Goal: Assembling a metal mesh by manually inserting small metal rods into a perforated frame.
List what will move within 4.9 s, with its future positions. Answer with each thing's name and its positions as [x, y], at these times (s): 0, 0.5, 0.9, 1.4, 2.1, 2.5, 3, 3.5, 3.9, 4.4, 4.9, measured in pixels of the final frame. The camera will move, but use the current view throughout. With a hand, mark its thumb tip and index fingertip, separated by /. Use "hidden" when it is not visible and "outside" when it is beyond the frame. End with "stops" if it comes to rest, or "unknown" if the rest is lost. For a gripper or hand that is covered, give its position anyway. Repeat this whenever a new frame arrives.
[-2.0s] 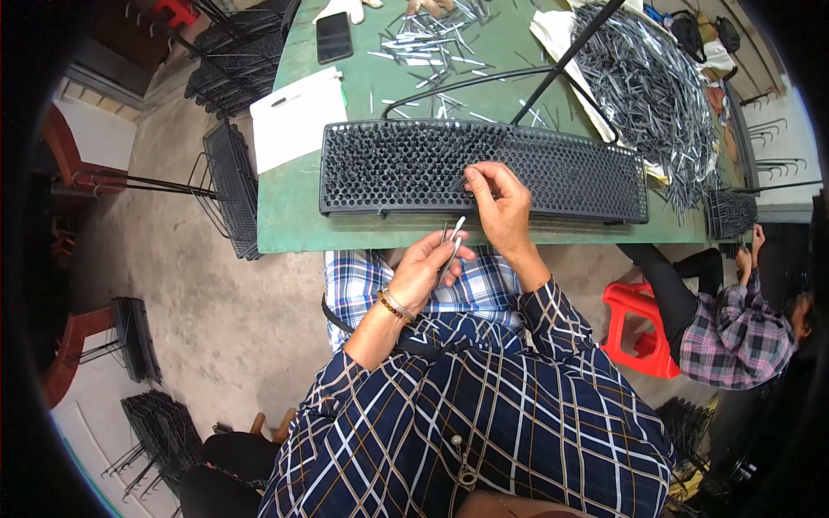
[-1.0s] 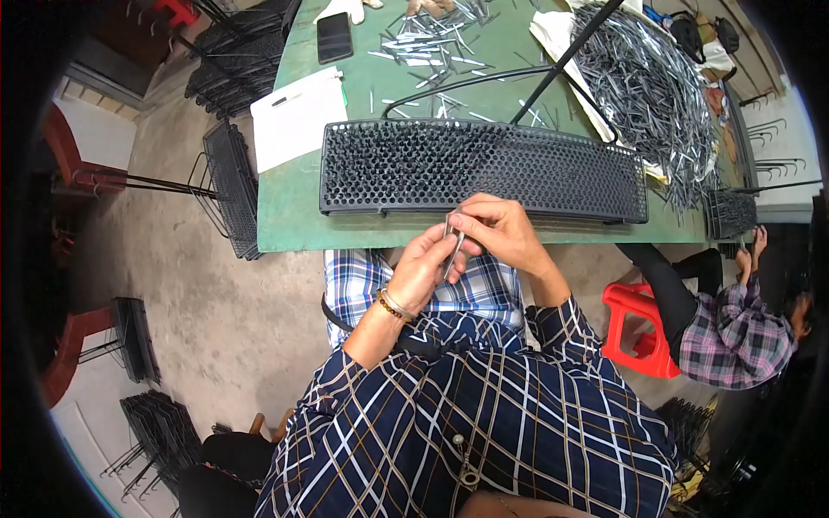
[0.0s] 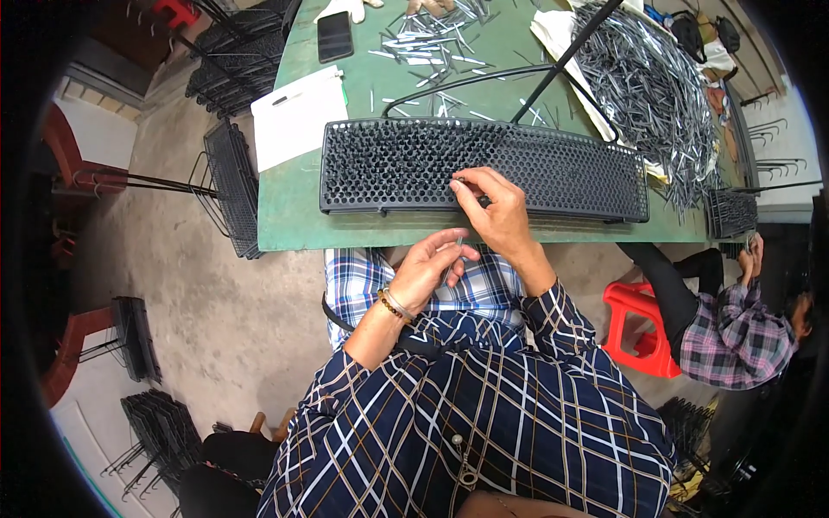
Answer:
black perforated metal rack: [483, 168] [483, 168] [483, 168] [483, 168] [483, 168] [483, 168] [483, 168] [483, 168] [483, 168] [485, 169] [462, 185]
small metal rod: [455, 256] [454, 251] [453, 244] [472, 237] [512, 138] [492, 133] hidden hidden hidden hidden hidden
small metal rod: hidden hidden hidden hidden [463, 257] [464, 247] [470, 227] [503, 135] [492, 148] hidden hidden
left hand: [458, 246]/[467, 233] [456, 252]/[464, 231] [456, 243]/[457, 219] [468, 248]/[465, 221] [473, 260]/[480, 238] [471, 258]/[477, 236] [473, 241]/[482, 222] [411, 213]/[412, 195] [295, 195]/[285, 184] [311, 194]/[318, 188] [269, 214]/[277, 215]
right hand: [459, 186]/[460, 178] [456, 195]/[456, 182] [475, 189]/[474, 176] [480, 227]/[472, 223] [523, 140]/[526, 127] [502, 139]/[504, 129] [479, 224]/[473, 215] [514, 143]/[512, 133] [496, 159]/[498, 142] [645, 195]/[647, 192] [622, 199]/[624, 203]

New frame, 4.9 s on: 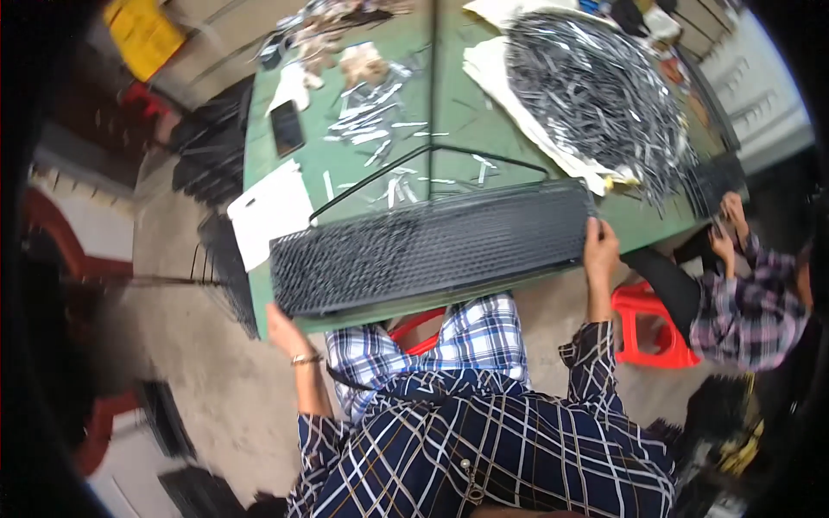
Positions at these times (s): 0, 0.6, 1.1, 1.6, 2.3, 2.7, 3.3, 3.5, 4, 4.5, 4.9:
black perforated metal rack: [434, 246] [478, 244] stops
bundle of metal rods: hidden hidden hidden hidden hidden [519, 79] [526, 71] [528, 70] [565, 57] [580, 88] [571, 89]
left hand: [268, 305]/[276, 303] [425, 237]/[421, 203] [581, 102]/[551, 72] [540, 83]/[508, 67] [527, 89]/[511, 73] [525, 84]/[512, 81] [543, 64]/[539, 70] [546, 69]/[542, 73] [590, 66]/[583, 64] [608, 107]/[597, 94] [605, 108]/[593, 100]
right hand: [592, 219]/[597, 221] [611, 204]/[605, 211] [618, 204]/[613, 216] [606, 205]/[605, 215] [608, 205]/[604, 213] [611, 205]/[607, 213] [611, 201]/[606, 211] [610, 199]/[605, 211] [613, 200]/[607, 211] [606, 107]/[586, 92] [576, 102]/[561, 88]

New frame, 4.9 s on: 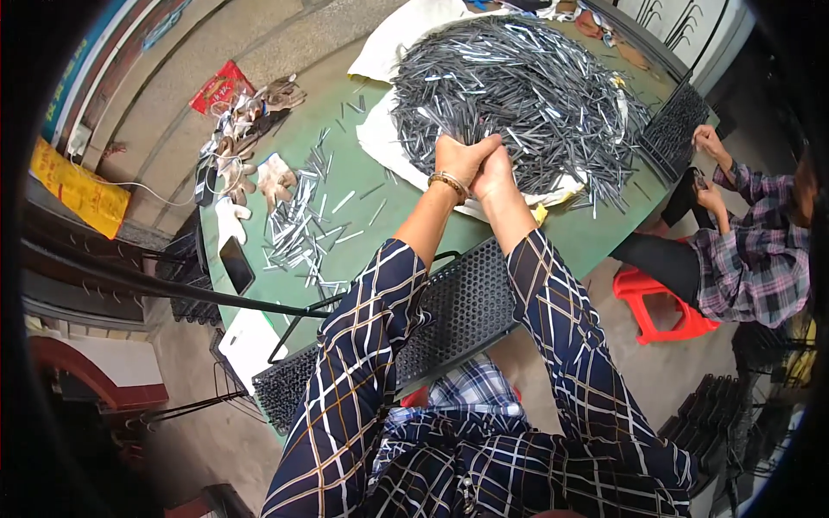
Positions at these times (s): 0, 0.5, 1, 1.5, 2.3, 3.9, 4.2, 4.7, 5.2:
bundle of metal rods: [464, 127] [466, 141] [475, 156] [472, 235] [403, 403] [385, 409] [391, 410] stops
small metal rod: hidden hidden hidden hidden hidden [394, 398] [395, 397] [398, 375] [397, 374]
left hand: [500, 140]/[487, 134] [487, 133]/[487, 141] [488, 140]/[495, 145] [498, 244]/[500, 241] [424, 409]/[425, 400] [392, 413]/[401, 389] [403, 413]/[407, 397] stops
right hand: [482, 133]/[459, 125] [489, 128]/[473, 138] [502, 116]/[457, 131] [456, 185]/[443, 186] [383, 382]/[381, 378] [387, 383]/[387, 382] [392, 390]/[391, 381] [408, 383]/[400, 374] [411, 379]/[400, 375]

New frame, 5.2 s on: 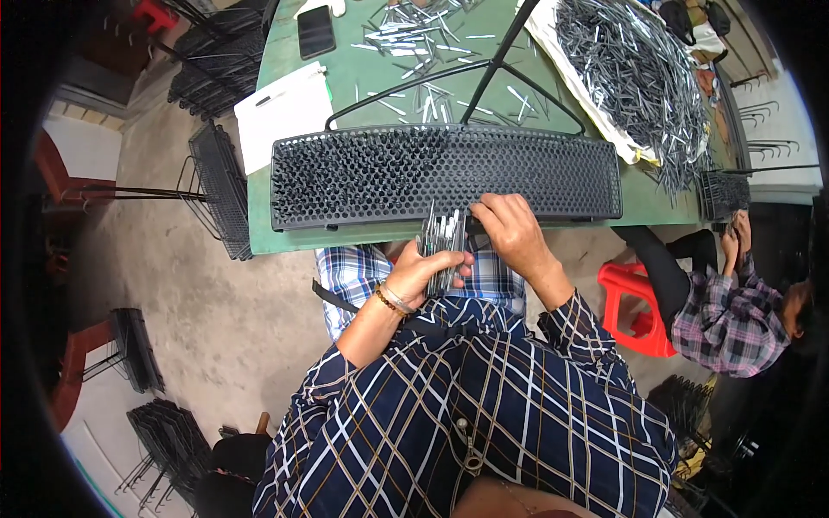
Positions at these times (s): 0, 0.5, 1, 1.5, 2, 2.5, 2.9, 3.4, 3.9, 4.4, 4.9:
small metal rod: [473, 207] [474, 217] [484, 128] [451, 128] hidden hidden hidden hidden hidden hidden hidden
small metal rod: hidden hidden hidden hidden hidden [472, 212] [487, 136] [460, 129] hidden hidden hidden
small metal rod: hidden hidden hidden hidden hidden hidden hidden hidden [469, 221] [480, 227] [462, 131]
left hand: [461, 256]/[465, 241] [460, 254]/[463, 242] [463, 242]/[469, 237] [467, 248]/[469, 243] [467, 245]/[468, 238] [465, 249]/[463, 239] [473, 242]/[469, 238] [474, 246]/[469, 238] [473, 242]/[467, 234] [472, 240]/[467, 230] [475, 251]/[471, 245]
right hand: [485, 220]/[479, 209] [481, 222]/[484, 212] [501, 123]/[497, 115] [461, 130]/[461, 121] [497, 219]/[494, 198] [483, 217]/[480, 205] [498, 141]/[495, 134] [467, 129]/[470, 125] [472, 195]/[471, 191] [486, 203]/[481, 205] [478, 121]/[475, 111]

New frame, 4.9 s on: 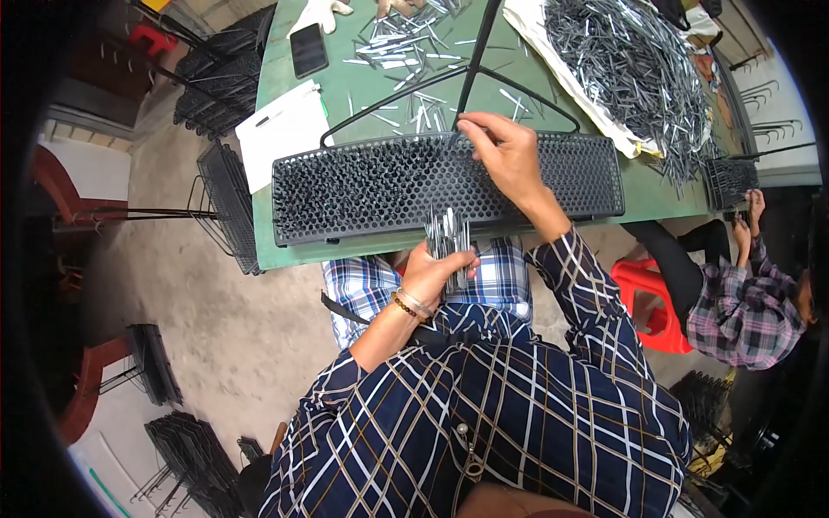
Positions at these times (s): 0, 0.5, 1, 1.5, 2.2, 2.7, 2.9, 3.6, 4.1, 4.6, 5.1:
small metal rod: [453, 137] [464, 126] [519, 158] [466, 267] hidden hidden hidden hidden hidden hidden hidden
small metal rod: hidden hidden hidden hidden hidden hidden hidden [480, 243] [489, 242] [461, 134] [452, 137]
right hand: [469, 126]/[466, 117] [472, 124]/[473, 115] [540, 151]/[533, 143] [473, 274]/[472, 259] [517, 212]/[515, 203] [647, 258]/[652, 255] [651, 282]/[669, 271] [509, 242]/[500, 236] [486, 235]/[482, 229] [470, 128]/[468, 122] [458, 139]/[462, 130]

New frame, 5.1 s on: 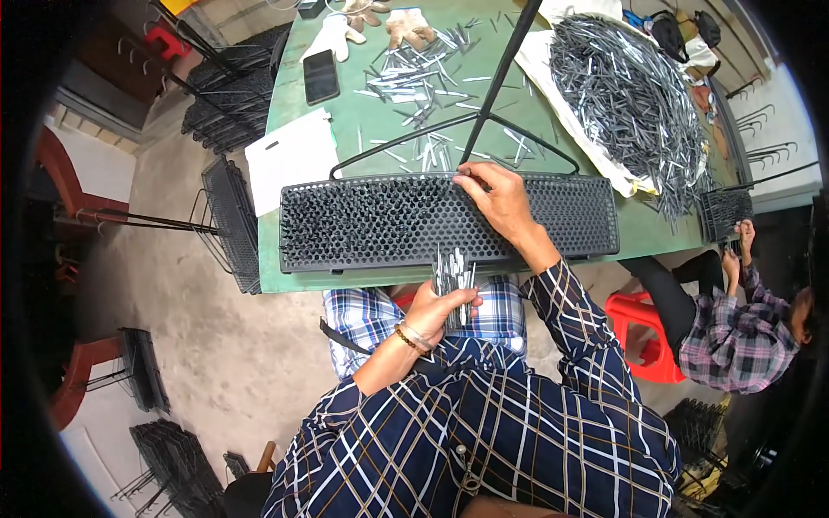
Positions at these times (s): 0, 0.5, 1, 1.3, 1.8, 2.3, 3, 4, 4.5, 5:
small metal rod: hidden hidden [477, 277] [473, 266] [478, 274] [474, 168] hidden hidden hidden hidden
small metal rod: hidden hidden hidden hidden hidden hidden [477, 286] [476, 156] hidden hidden
left hand: [473, 293]/[473, 286] [475, 290]/[474, 285] [476, 292]/[477, 283] [476, 289]/[476, 278] [472, 281]/[472, 268] [476, 288]/[475, 277] [480, 291]/[479, 278] [479, 284]/[482, 281] [477, 287]/[479, 283] [476, 281]/[478, 272]
right hand: [461, 180]/[465, 171] [453, 184]/[455, 170] [459, 187]/[461, 172] [470, 245]/[472, 243] [483, 253]/[478, 255] [484, 162]/[481, 156] [485, 178]/[487, 169] [487, 165]/[488, 156] [490, 199]/[491, 197] [488, 262]/[482, 260]

